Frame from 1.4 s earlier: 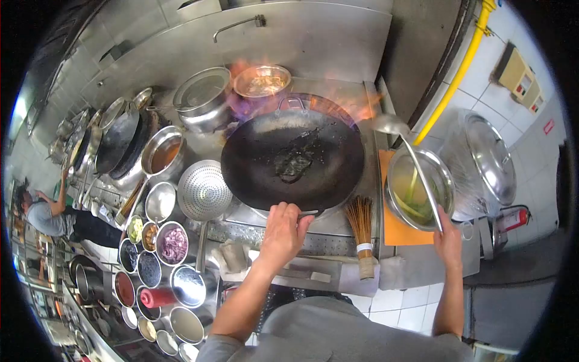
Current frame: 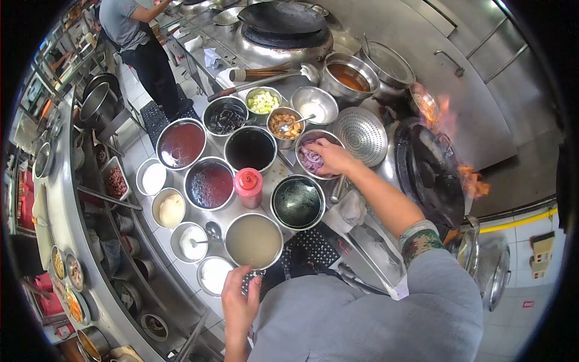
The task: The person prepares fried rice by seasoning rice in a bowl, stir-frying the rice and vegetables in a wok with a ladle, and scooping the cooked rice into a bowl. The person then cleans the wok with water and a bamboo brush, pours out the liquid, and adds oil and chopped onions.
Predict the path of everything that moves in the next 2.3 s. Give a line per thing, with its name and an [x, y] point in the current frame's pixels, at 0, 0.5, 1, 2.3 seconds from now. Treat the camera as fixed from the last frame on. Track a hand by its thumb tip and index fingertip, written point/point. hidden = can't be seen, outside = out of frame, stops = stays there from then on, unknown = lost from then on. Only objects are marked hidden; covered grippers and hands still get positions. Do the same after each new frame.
handful of chopped red onion: [314, 156] [317, 155] [351, 131] hidden
left hand: [258, 279]/[250, 270] [264, 280]/[257, 272] [271, 275]/[264, 266] [257, 318]/[245, 313]
right hand: [320, 171]/[310, 146] [318, 162]/[314, 147] [351, 130]/[348, 120] [319, 154]/[318, 149]

